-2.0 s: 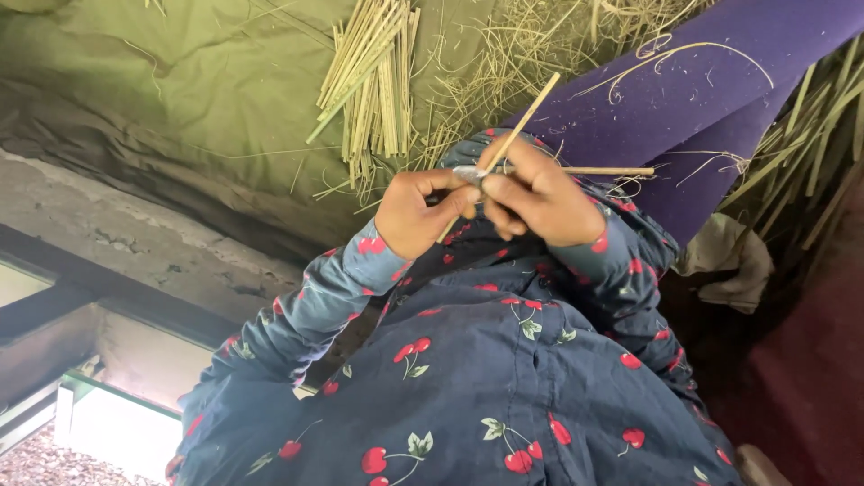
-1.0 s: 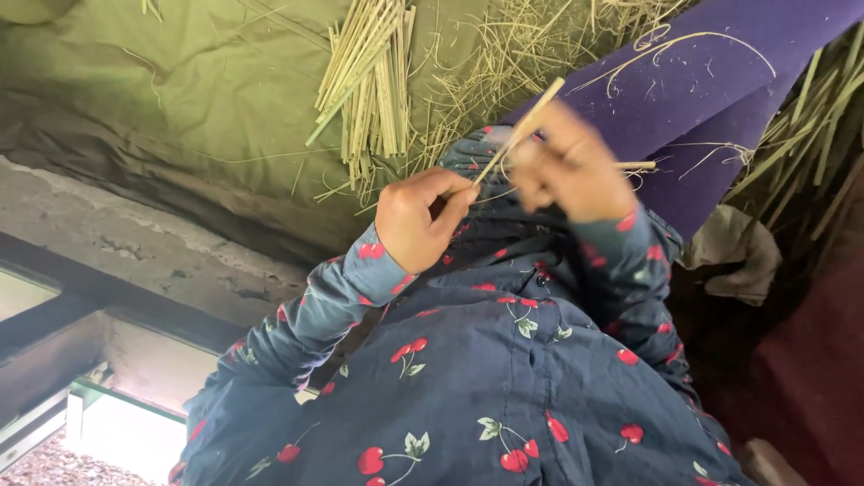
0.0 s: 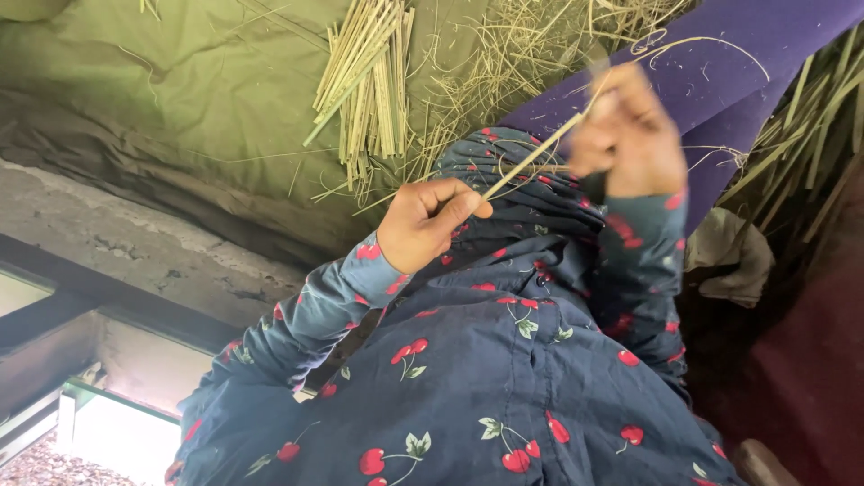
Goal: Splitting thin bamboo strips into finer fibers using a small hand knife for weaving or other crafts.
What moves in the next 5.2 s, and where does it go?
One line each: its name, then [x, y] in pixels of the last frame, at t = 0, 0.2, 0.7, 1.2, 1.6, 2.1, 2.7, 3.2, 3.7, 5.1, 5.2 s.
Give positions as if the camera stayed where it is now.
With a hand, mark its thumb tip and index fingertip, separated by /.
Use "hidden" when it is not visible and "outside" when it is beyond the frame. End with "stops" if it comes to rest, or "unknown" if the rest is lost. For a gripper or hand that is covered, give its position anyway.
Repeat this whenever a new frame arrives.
small black-handled knife: [599, 92] [563, 119] [499, 152] [474, 188] [598, 117] [579, 114] [485, 147] [452, 170] [465, 163] [632, 75] [630, 75]
thin bamboo strip: [528, 161] [497, 146] [518, 130] [526, 123] [528, 138] [526, 131] [446, 164] [440, 178] [452, 170] [622, 66] [624, 65]
left hand: [471, 202]/[483, 216] [453, 176]/[466, 203] [460, 181]/[470, 198] [461, 187]/[470, 189] [460, 188]/[456, 223] [455, 192]/[452, 198] [431, 170]/[455, 149] [448, 171]/[447, 207] [463, 168]/[462, 191] [619, 84]/[632, 69] [618, 84]/[630, 73]
right hand: [626, 82]/[608, 94] [605, 99]/[559, 95] [510, 159]/[495, 138] [486, 191]/[468, 171] [609, 76]/[604, 71] [562, 106]/[558, 90] [488, 158]/[478, 161] [454, 178]/[446, 127] [468, 174]/[463, 119] [616, 95]/[681, 7] [614, 99]/[688, 11]

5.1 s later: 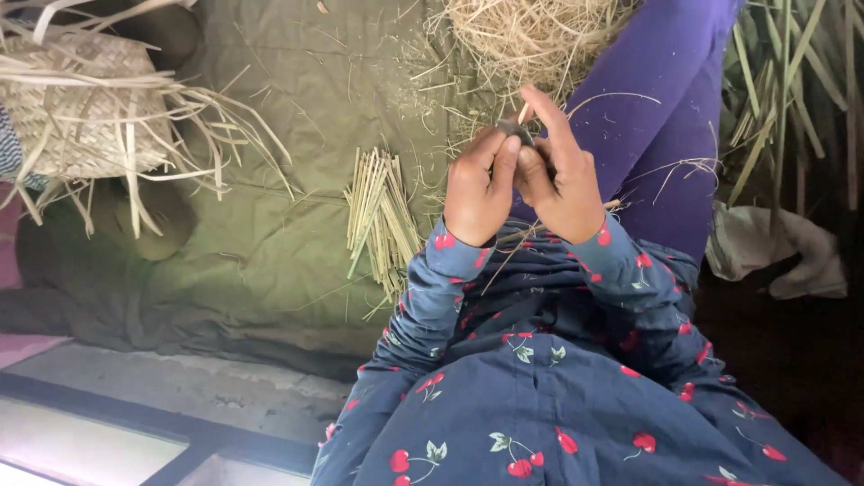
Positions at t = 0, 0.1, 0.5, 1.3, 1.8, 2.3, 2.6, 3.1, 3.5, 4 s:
small black-handled knife: [524, 138] [524, 138] [529, 150] [531, 158] [548, 154] [546, 158] [560, 146] [546, 163] [591, 156] [611, 146]
long bamboo strip: [540, 227] [540, 227] [540, 227] [540, 227] [540, 227] [528, 238] [539, 222] [531, 211] [553, 171] [574, 151]
left hand: [515, 147]/[522, 134] [513, 147]/[521, 137] [525, 155]/[529, 173] [522, 160]/[524, 170] [514, 170]/[508, 163] [497, 247]/[486, 231] [490, 235]/[503, 221] [506, 147]/[504, 120] [540, 173]/[547, 144] [525, 188]/[533, 172]
right hand: [523, 153]/[530, 90] [523, 156]/[539, 89] [531, 161]/[536, 119] [531, 169]/[536, 122] [539, 163]/[534, 132] [541, 165]/[531, 138] [553, 157]/[550, 123] [532, 166]/[529, 170] [551, 146]/[548, 146] [621, 124]/[597, 125]

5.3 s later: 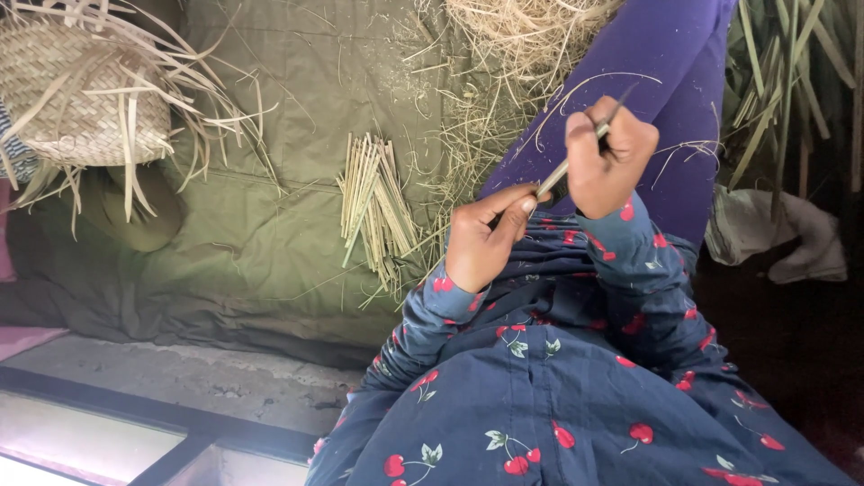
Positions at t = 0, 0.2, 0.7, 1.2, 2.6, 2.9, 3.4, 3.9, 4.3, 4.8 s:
small black-handled knife: [602, 130] [557, 152] [565, 124] [543, 168] [577, 146] [567, 147] [545, 144] [495, 185] [504, 174] [519, 162]
long bamboo strip: [560, 171] [541, 165] [539, 171] [557, 144] [588, 141] [588, 135] [470, 91] [511, 93] [539, 99] [512, 155]
split bamboo strip: hidden hidden hidden hidden [408, 116] [477, 123] [409, 112] [445, 110] [476, 118] [462, 146]
left hand: [529, 202]/[542, 193] [523, 188]/[539, 186] [514, 198]/[529, 222] [507, 184]/[523, 206] [461, 191]/[463, 182] [490, 190]/[511, 209] [463, 170]/[471, 160] [483, 178]/[479, 190] [492, 190]/[492, 197] [476, 214]/[478, 223]
right hand: [577, 114]/[581, 152] [540, 132]/[553, 165] [529, 109]/[556, 141] [546, 146]/[543, 201] [571, 146]/[561, 164] [558, 149]/[553, 171] [550, 124]/[524, 103] [493, 172]/[471, 160] [512, 164]/[497, 154] [523, 158]/[514, 147]

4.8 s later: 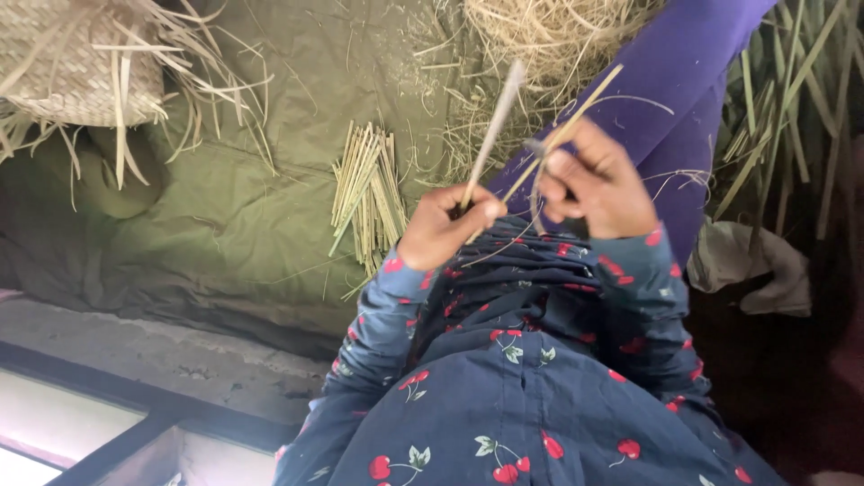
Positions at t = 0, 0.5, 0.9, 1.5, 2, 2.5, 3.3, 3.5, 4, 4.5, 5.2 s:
small black-handled knife: [548, 159] [582, 143] [650, 102] [558, 150] [550, 161] [548, 161] [505, 205] [512, 197] [551, 180] [627, 144] [506, 183]
long bamboo strip: [545, 151] [535, 173] [444, 127] [565, 117] [593, 85] [578, 112] [564, 119] [568, 121] [565, 142] [502, 140] [537, 134]
split bamboo strip: [491, 135] [498, 162] [400, 108] [507, 78] [493, 94] [471, 111] [451, 124] [457, 124] [468, 142] [398, 129] [444, 143]
left hand: [497, 207]/[496, 216] [495, 227]/[487, 235] [439, 180]/[438, 182] [525, 155]/[526, 164] [507, 167]/[514, 179] [499, 190]/[499, 206] [481, 209]/[486, 212] [486, 206]/[486, 221] [491, 218]/[489, 238] [426, 214]/[433, 213] [479, 211]/[476, 216]
right hand: [553, 156]/[545, 144] [584, 130]/[579, 114] [631, 101]/[666, 66] [561, 137]/[545, 107] [547, 153]/[527, 142] [548, 162]/[534, 147] [512, 207]/[493, 187] [518, 202]/[500, 178] [551, 179]/[549, 151] [637, 108]/[629, 98] [507, 186]/[494, 175]

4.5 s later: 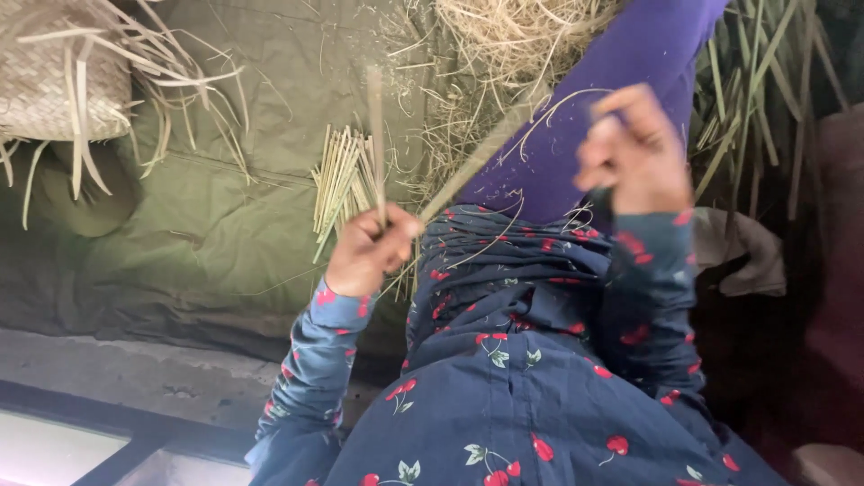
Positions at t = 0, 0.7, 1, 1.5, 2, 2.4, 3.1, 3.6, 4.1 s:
small black-handled knife: [603, 155] [488, 196] [571, 156] [454, 199] [542, 165] [526, 167] [506, 177] [583, 129] [559, 161]
long bamboo strip: [482, 154] [516, 147] [519, 184] [472, 143] [515, 167] [483, 167] [477, 185] [498, 198] [467, 145]
split bamboo strip: [378, 146] [424, 158] [419, 176] [395, 145] [408, 173] [387, 178] [391, 200] [386, 176] [346, 53]
left hand: [409, 229]/[416, 228] [462, 224]/[460, 229] [449, 247]/[448, 250] [442, 199]/[437, 203] [454, 238]/[450, 244] [425, 243]/[426, 239] [434, 258]/[433, 263] [416, 256]/[415, 248] [390, 104]/[395, 95]
right hand: [611, 120]/[603, 110] [488, 199]/[475, 189] [569, 143]/[567, 132] [457, 201]/[442, 184] [532, 158]/[519, 144] [537, 175]/[509, 132] [499, 160]/[492, 149] [565, 133]/[581, 90] [531, 161]/[529, 172]

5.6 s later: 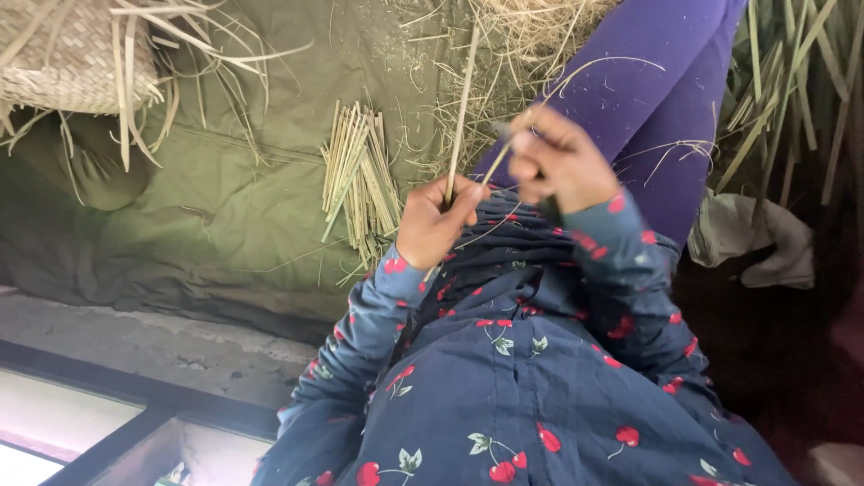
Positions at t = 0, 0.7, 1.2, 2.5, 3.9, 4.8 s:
small black-handled knife: [520, 149] [472, 187] [478, 191] [518, 168] [518, 173] [521, 148]
long bamboo strip: [479, 186] [461, 199] [470, 195] [462, 205] [466, 216] [432, 202]
split bamboo strip: [462, 113] [428, 127] [434, 120] [436, 130] [427, 142] [396, 135]
left hand: [476, 190]/[480, 200] [458, 200]/[461, 207] [471, 200]/[468, 208] [458, 205]/[465, 209] [460, 209]/[472, 216] [429, 201]/[439, 201]
right hand: [520, 135]/[511, 123] [481, 188]/[465, 176] [486, 191]/[469, 175] [518, 162]/[497, 139] [519, 172]/[503, 153] [517, 135]/[503, 122]

